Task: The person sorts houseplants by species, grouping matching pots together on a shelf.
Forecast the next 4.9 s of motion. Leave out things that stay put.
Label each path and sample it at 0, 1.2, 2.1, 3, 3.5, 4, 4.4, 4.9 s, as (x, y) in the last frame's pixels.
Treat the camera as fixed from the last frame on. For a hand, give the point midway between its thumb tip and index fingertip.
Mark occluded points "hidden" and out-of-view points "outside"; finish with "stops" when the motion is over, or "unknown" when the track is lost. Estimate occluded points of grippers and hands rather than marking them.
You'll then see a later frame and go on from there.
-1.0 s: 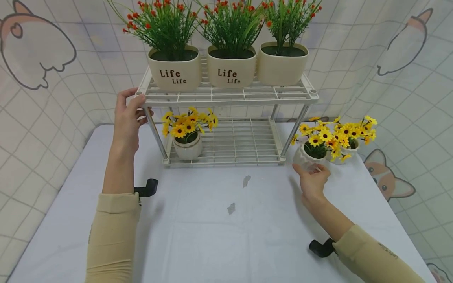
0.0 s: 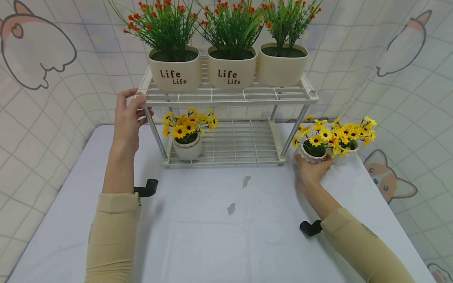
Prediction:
white pot of yellow sunflowers: (311, 151) (311, 154) (306, 169) (265, 167) (254, 155) (246, 146) (242, 143) (234, 140)
right hand: (309, 153) (310, 155) (303, 171) (265, 168) (254, 156) (247, 149) (243, 147) (238, 144)

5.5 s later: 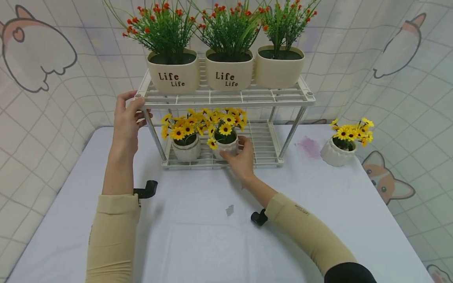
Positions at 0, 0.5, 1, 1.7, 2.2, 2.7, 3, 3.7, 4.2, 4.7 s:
white pot of yellow sunflowers: (342, 145) (342, 145) (342, 145) (342, 145) (343, 145) (343, 147) (342, 150) (322, 164) (298, 172) (277, 160)
right hand: (229, 144) (251, 156) (303, 157) (340, 146) (337, 145) (337, 146) (337, 149) (321, 163) (298, 168) (276, 158)

